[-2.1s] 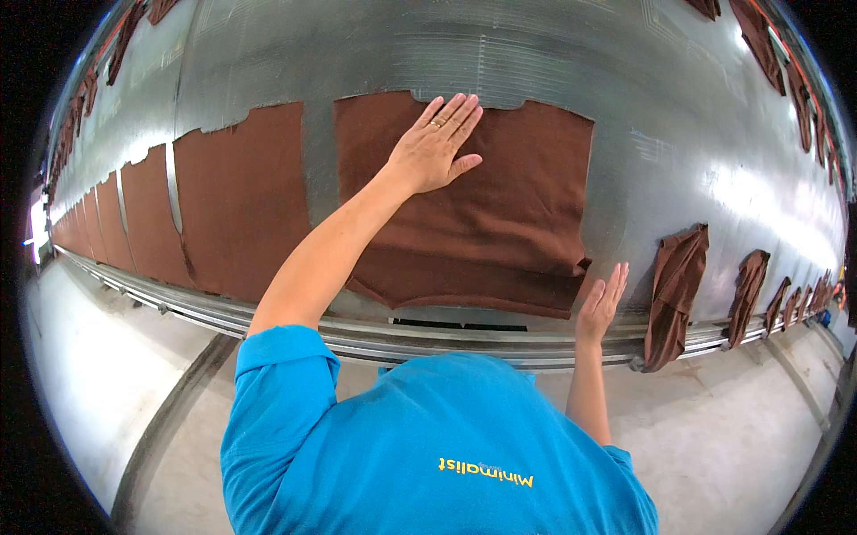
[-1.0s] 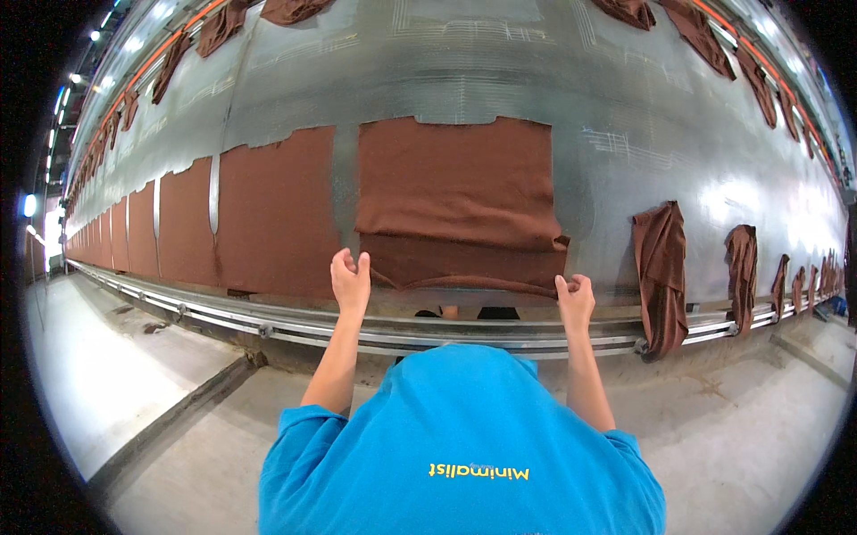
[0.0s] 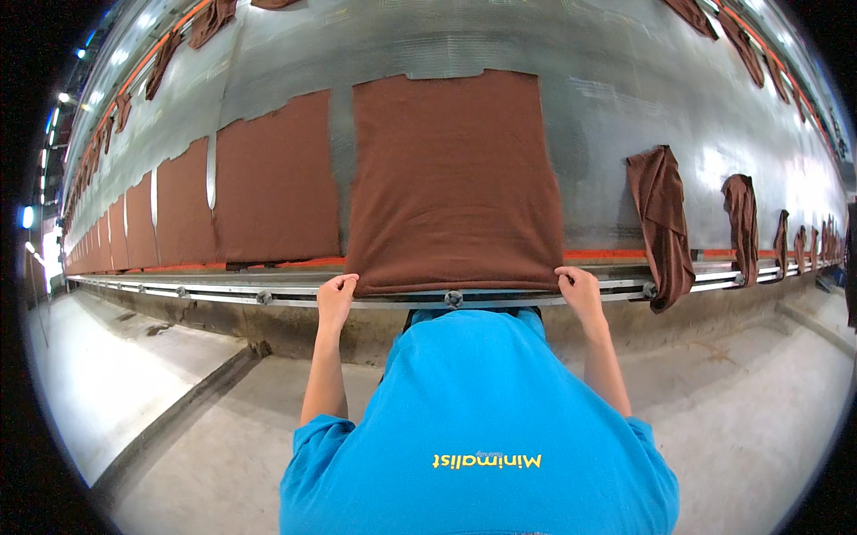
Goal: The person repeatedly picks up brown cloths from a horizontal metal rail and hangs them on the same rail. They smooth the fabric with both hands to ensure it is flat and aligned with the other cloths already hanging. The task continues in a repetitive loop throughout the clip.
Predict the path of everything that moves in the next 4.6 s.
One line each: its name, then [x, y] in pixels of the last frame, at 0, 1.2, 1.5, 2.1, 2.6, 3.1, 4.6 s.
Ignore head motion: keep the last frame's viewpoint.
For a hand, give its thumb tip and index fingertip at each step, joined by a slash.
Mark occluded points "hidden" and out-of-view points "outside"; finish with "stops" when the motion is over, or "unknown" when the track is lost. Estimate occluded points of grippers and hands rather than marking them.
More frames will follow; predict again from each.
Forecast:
brown cloth panel: [454, 181] [468, 164] [469, 165] [452, 175] [442, 173] [431, 166] [450, 157]
left hand: [351, 277]/[355, 278] [542, 141]/[538, 108] [531, 179]/[534, 145] [536, 277]/[539, 262] [359, 219]/[346, 223] [364, 224]/[360, 205] [407, 103]/[386, 79]
right hand: [563, 275]/[559, 269] [542, 215]/[548, 216] [547, 213]/[550, 214] [552, 233]/[558, 225] [417, 167]/[419, 130] [375, 135]/[369, 106] [498, 94]/[511, 70]

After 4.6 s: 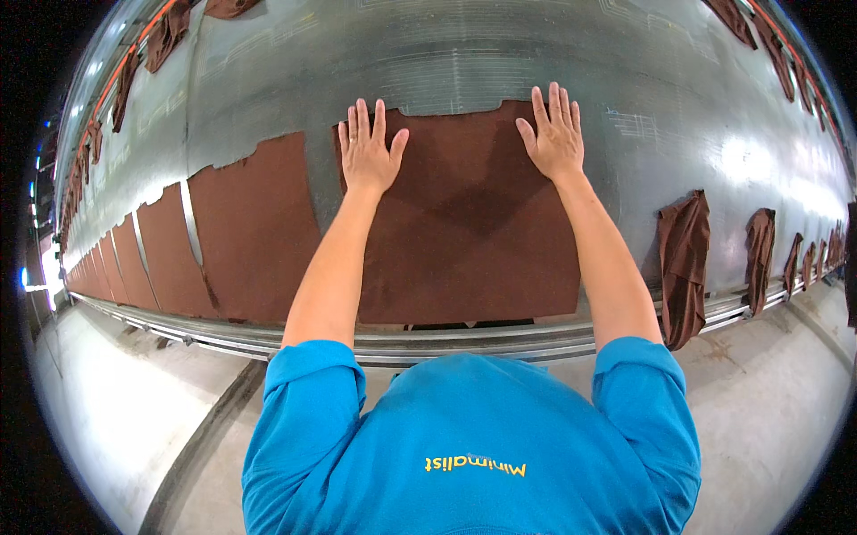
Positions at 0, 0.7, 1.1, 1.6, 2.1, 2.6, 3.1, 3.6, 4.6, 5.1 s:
brown cloth panel: [683, 265] [683, 265] [676, 262] [673, 270] [756, 427] [643, 411] [767, 409] [764, 348] [713, 254] [654, 217]
left hand: [406, 135]/[377, 103] [449, 288]/[427, 246] [489, 289]/[499, 244] [594, 287]/[575, 262] [664, 308]/[659, 297] [673, 323]/[670, 315] [728, 410]/[749, 388] [703, 275]/[690, 256] [617, 313]/[603, 296] [583, 219]/[558, 213]
right hand: [519, 122]/[536, 90] [513, 297]/[528, 266] [684, 326]/[692, 321] [705, 306]/[702, 302] [750, 458]/[754, 457] [673, 405]/[669, 405] [767, 437]/[770, 422] [804, 413]/[814, 396] [766, 263]/[762, 263] [714, 221]/[711, 221]

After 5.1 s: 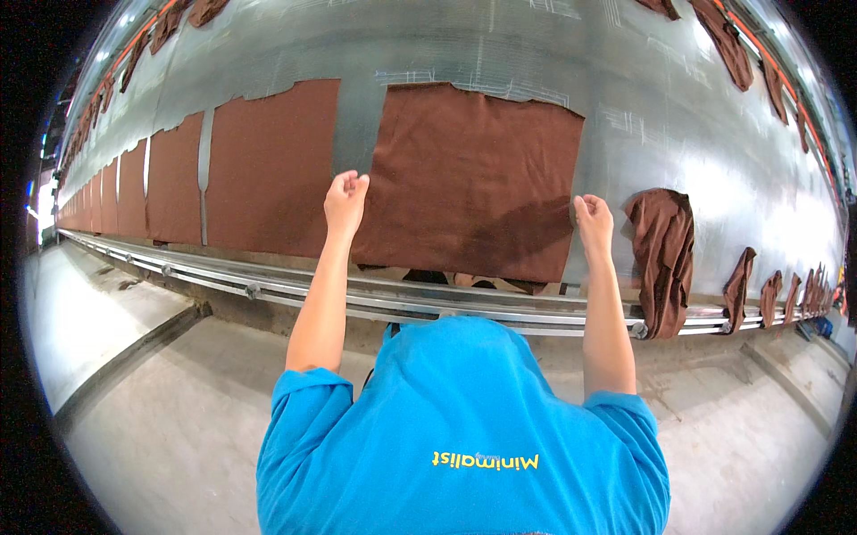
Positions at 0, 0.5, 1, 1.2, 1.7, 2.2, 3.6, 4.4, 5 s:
brown cloth panel: [469, 185] [470, 180] [470, 184] [464, 175] [460, 168] [459, 176] [462, 180] [470, 169] [471, 165]
left hand: [366, 178]/[353, 176] [381, 148]/[376, 147] [373, 141]/[374, 131] [345, 119]/[344, 106] [365, 120]/[362, 111] [363, 134]/[360, 125] [410, 141]/[407, 120] [548, 144]/[554, 111] [531, 138]/[530, 99]
right hand: [576, 199]/[580, 203] [567, 191]/[573, 197] [581, 171]/[575, 172] [602, 150]/[593, 150] [573, 144]/[570, 148] [570, 155]/[568, 158] [571, 151]/[573, 153] [574, 103]/[577, 103] [609, 110]/[598, 108]

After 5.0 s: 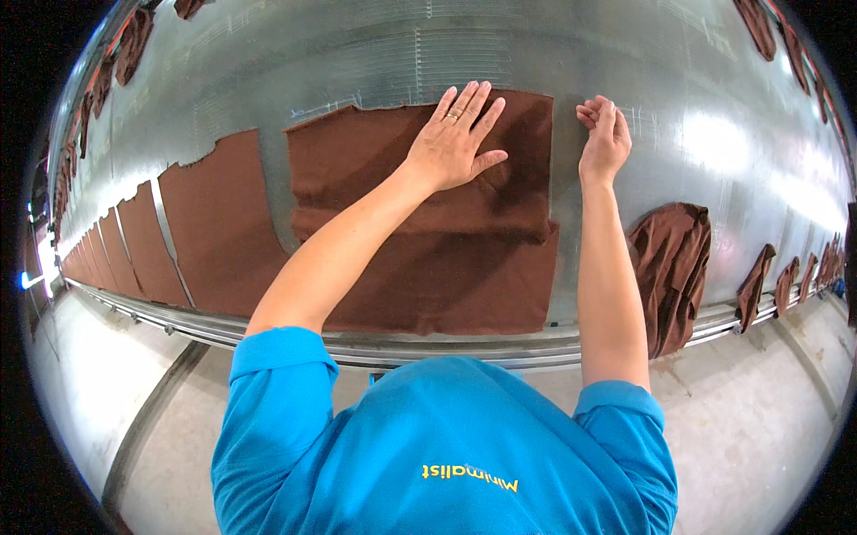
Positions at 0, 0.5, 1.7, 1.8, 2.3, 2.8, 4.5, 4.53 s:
brown cloth panel: [426, 219] [411, 227] [411, 227] [411, 227] [418, 248] [423, 289] [422, 241] [426, 242]
left hand: [506, 155]/[501, 100] [441, 193]/[434, 150] [350, 173]/[320, 145] [303, 224]/[287, 207] [311, 265]/[315, 264] [306, 307]/[309, 305] [484, 140]/[433, 94] [484, 140]/[433, 94]
right hand: [610, 103]/[596, 98] [614, 102]/[602, 98] [611, 135]/[607, 130] [594, 193]/[596, 187] [539, 288]/[541, 289] [554, 329]/[556, 336] [559, 276]/[562, 278] [559, 274]/[562, 276]

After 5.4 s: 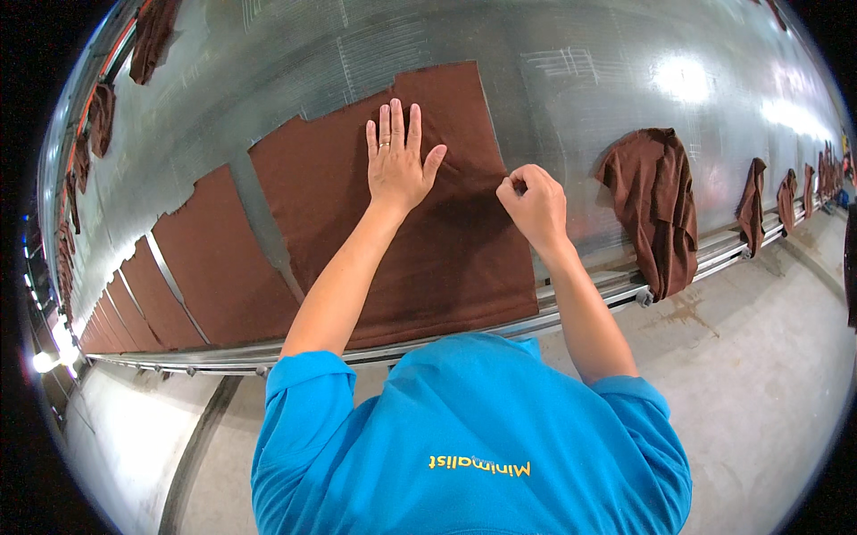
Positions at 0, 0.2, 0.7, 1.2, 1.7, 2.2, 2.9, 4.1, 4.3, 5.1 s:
brown cloth panel: [402, 211] [400, 211] [404, 219] [410, 229] [398, 240] [386, 232] [351, 237] [391, 233] [395, 219] [446, 242]
left hand: [443, 146]/[415, 105] [486, 139]/[462, 96] [457, 195]/[450, 149] [505, 213]/[506, 166] [495, 299]/[495, 276] [332, 321]/[322, 313] [318, 286]/[314, 287] [382, 298]/[376, 288] [393, 305]/[385, 294] [526, 282]/[519, 271]
right hand: [508, 181]/[516, 184] [502, 188]/[512, 186] [523, 236]/[531, 237] [519, 292]/[529, 286] [507, 258]/[518, 236] [393, 115]/[390, 73] [327, 202]/[313, 161] [447, 183]/[465, 146] [466, 247]/[479, 213] [688, 240]/[698, 235]

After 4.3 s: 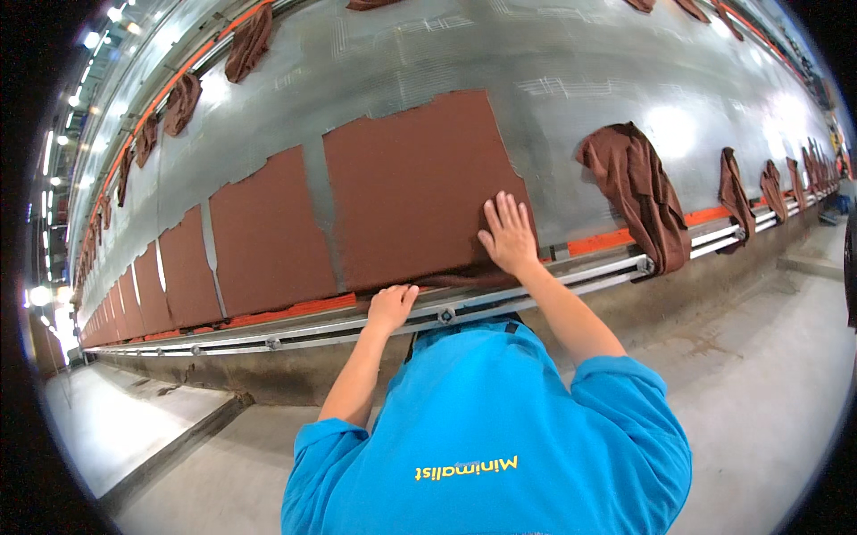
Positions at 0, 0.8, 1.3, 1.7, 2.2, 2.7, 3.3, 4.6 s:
brown cloth panel: [426, 191] [464, 190] stops
brown cloth panel: [639, 191] [625, 189] [646, 204] [793, 321] [724, 320] [772, 268] [618, 85] [589, 152]
left hand: [415, 290]/[408, 289] [534, 255]/[528, 253] [617, 250]/[602, 245] [691, 302]/[678, 285] [728, 327]/[723, 308] [717, 284]/[724, 270] [547, 25]/[535, 8] [513, 152]/[506, 156]
right hand: [481, 231]/[491, 202] [678, 224]/[687, 220] [679, 242]/[674, 241] [831, 366]/[831, 362] [745, 304]/[740, 309] [817, 259]/[811, 253] [722, 80]/[711, 78] [652, 144]/[654, 148]

